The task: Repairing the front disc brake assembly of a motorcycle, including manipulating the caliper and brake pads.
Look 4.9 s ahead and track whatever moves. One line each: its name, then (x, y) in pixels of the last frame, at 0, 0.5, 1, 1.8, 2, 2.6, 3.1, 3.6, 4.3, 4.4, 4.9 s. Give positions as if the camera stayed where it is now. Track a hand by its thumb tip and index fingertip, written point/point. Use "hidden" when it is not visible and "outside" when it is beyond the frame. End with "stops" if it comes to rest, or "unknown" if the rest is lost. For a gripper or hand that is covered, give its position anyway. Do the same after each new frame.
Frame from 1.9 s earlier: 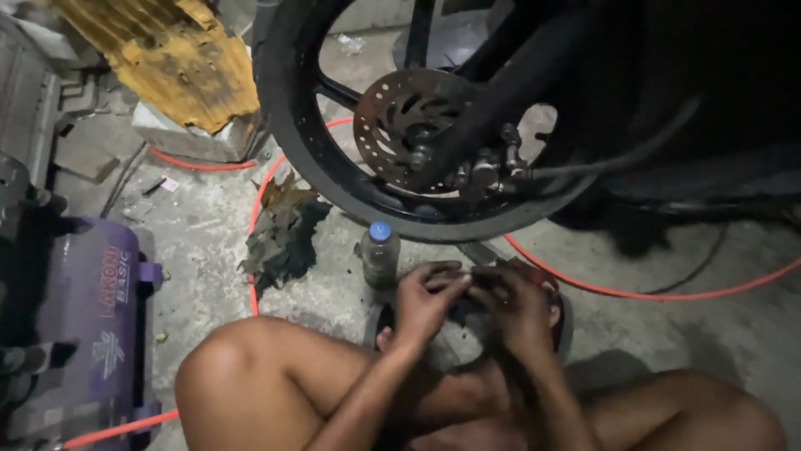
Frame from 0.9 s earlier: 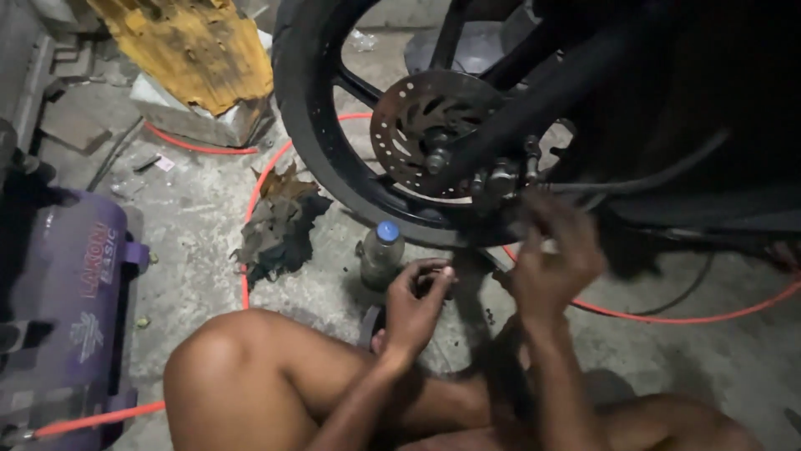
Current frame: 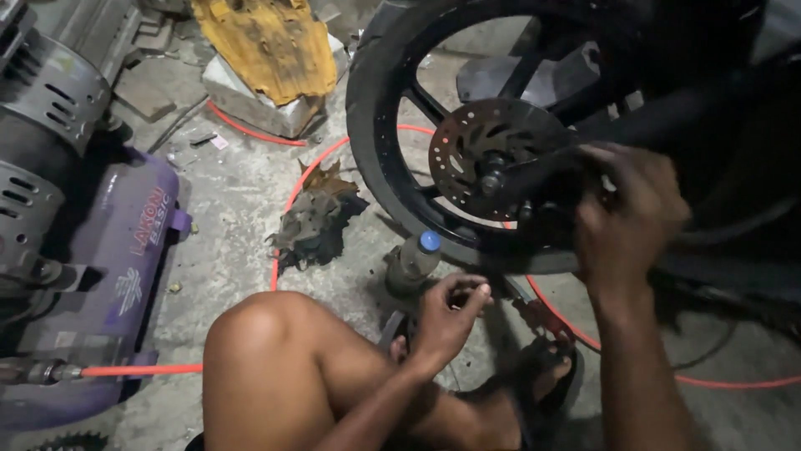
small black cleaning rag: (591, 173) (556, 159) (686, 102) (766, 142) (771, 114) (790, 70) (794, 107) outside outside (790, 120) outside
right hand: (588, 191)/(586, 153) (547, 176)/(541, 161) (652, 135)/(657, 102) (745, 141)/(779, 151) (739, 119)/(751, 96) (767, 96)/(717, 104) (775, 107)/(792, 127) outside (796, 130)/outside (769, 134)/(800, 135) outside

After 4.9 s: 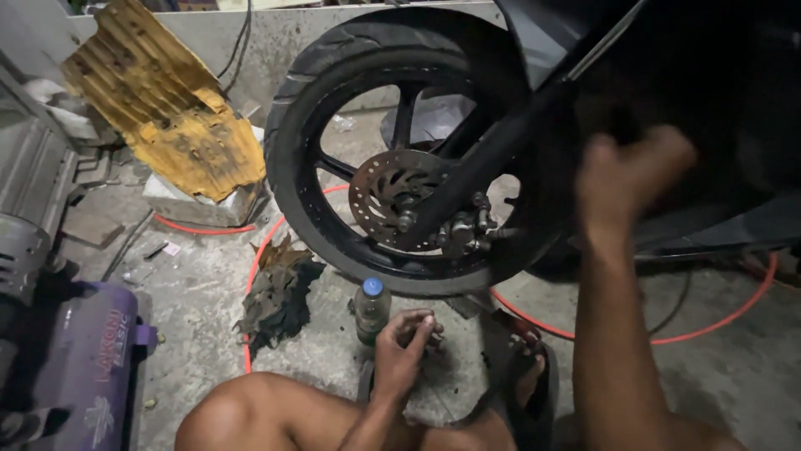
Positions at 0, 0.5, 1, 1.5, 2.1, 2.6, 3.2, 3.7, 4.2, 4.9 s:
small black cleaning rag: (623, 125) (627, 122) (649, 116) (632, 116) (621, 120) (596, 110) (611, 110) (626, 114) (625, 88) (601, 97)
right hand: (611, 138)/(625, 143) (621, 139)/(637, 133) (629, 130)/(660, 118) (605, 121)/(623, 117) (603, 121)/(612, 106) (590, 129)/(601, 111) (599, 123)/(615, 104) (612, 118)/(629, 98) (610, 103)/(635, 111) (581, 103)/(607, 100)

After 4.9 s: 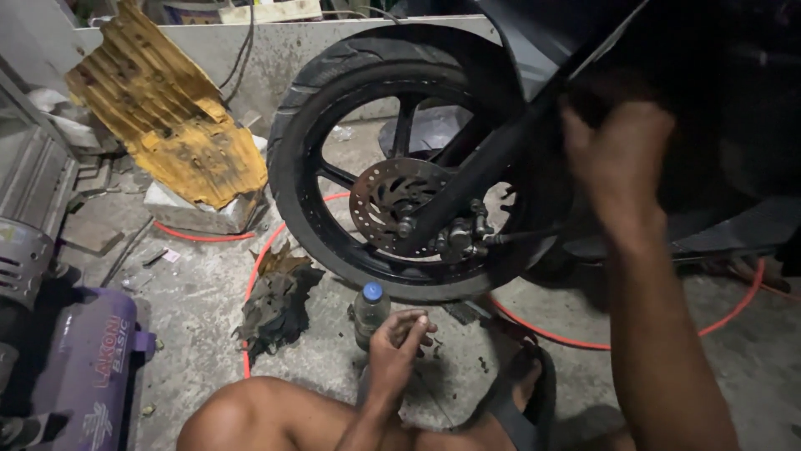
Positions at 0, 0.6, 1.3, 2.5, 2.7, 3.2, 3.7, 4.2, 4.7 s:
small black cleaning rag: (591, 108) (600, 123) (600, 112) (604, 115) (595, 115) (588, 136) (578, 117) (577, 121) (583, 98)
left hand: (424, 325)/(426, 316) (425, 326)/(427, 317) (424, 327)/(426, 318) (426, 330)/(427, 320) (427, 330)/(429, 321) (434, 336)/(436, 327) (466, 333)/(466, 320) (545, 127)/(499, 99) (511, 100)/(500, 95)
right hand: (572, 113)/(597, 111) (584, 123)/(598, 129) (583, 131)/(609, 126) (584, 124)/(624, 137) (582, 119)/(601, 104) (573, 142)/(588, 124) (568, 127)/(581, 110) (574, 133)/(572, 142) (553, 109)/(525, 127)

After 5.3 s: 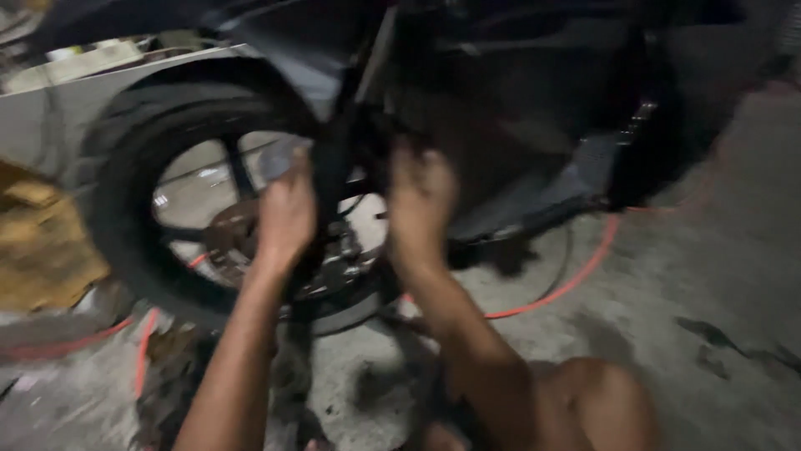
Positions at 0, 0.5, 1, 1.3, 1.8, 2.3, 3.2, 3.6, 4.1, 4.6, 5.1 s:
small black cleaning rag: (398, 144) (423, 349) (386, 388) (369, 397) (363, 394) (358, 308) (366, 293) (373, 304) (368, 328) (333, 293) (335, 374)
left hand: (298, 149)/(318, 168) (303, 334)/(305, 320) (358, 405)/(356, 397) (351, 399)/(342, 388) (336, 400)/(331, 391) (329, 402)/(325, 387) (335, 397)/(332, 383) (330, 397)/(325, 384) (325, 399)/(322, 386) (317, 406)/(317, 397) (323, 411)/(319, 379)
right hand: (402, 164)/(394, 171) (434, 330)/(420, 321) (392, 380)/(390, 363) (381, 391)/(382, 364) (403, 374)/(391, 352) (364, 329)/(371, 300) (370, 299)/(376, 286) (397, 288)/(393, 281) (374, 317)/(383, 303) (360, 315)/(339, 285) (362, 350)/(361, 332)

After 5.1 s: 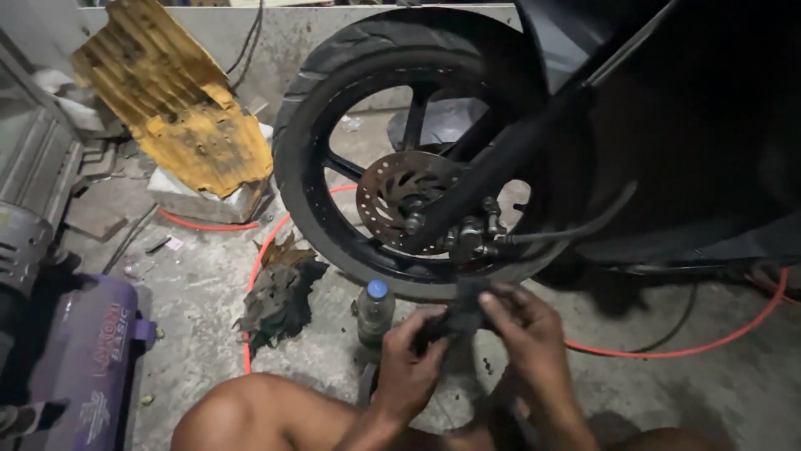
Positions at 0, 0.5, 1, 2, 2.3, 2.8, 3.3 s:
small black cleaning rag: (461, 316) (504, 277) (542, 160) (515, 172) (485, 208) (478, 155) (469, 139)
left hand: (447, 342)/(451, 313) (501, 279)/(499, 277) (449, 271)/(435, 236) (443, 262)/(438, 240) (479, 246)/(468, 220) (480, 159)/(483, 153) (486, 142)/(470, 138)
right hand: (490, 305)/(489, 290) (502, 302)/(516, 270) (535, 172)/(538, 162) (510, 188)/(512, 177) (502, 222)/(487, 211) (478, 313)/(472, 311) (459, 423)/(463, 418)

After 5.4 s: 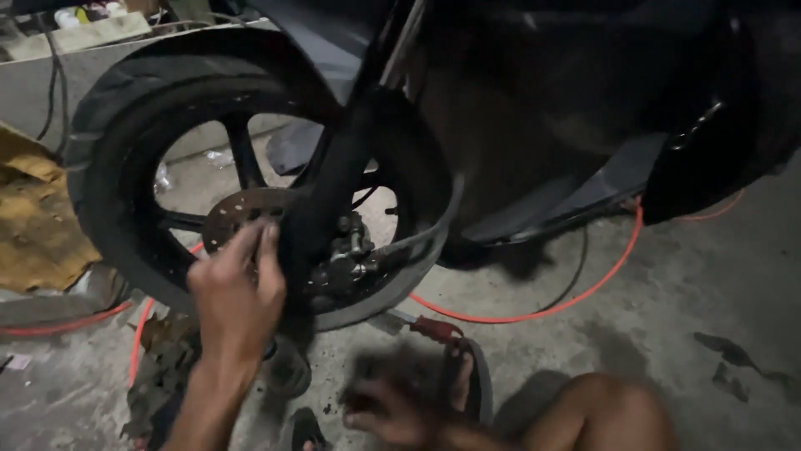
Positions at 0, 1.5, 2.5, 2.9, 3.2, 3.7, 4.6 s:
small black cleaning rag: (278, 232) (405, 243) (286, 248) (315, 281) (352, 363) (406, 268) (358, 246)
left hand: (271, 241)/(270, 237) (278, 350)/(282, 337) (271, 365)/(276, 352) (291, 366)/(291, 338) (337, 374)/(340, 355) (334, 361)/(328, 342) (329, 371)/(327, 356)
right hand: (347, 418)/(341, 387) (399, 221)/(388, 236) (321, 292)/(281, 264) (342, 321)/(306, 290) (371, 360)/(369, 350) (393, 284)/(398, 264) (368, 267)/(347, 246)

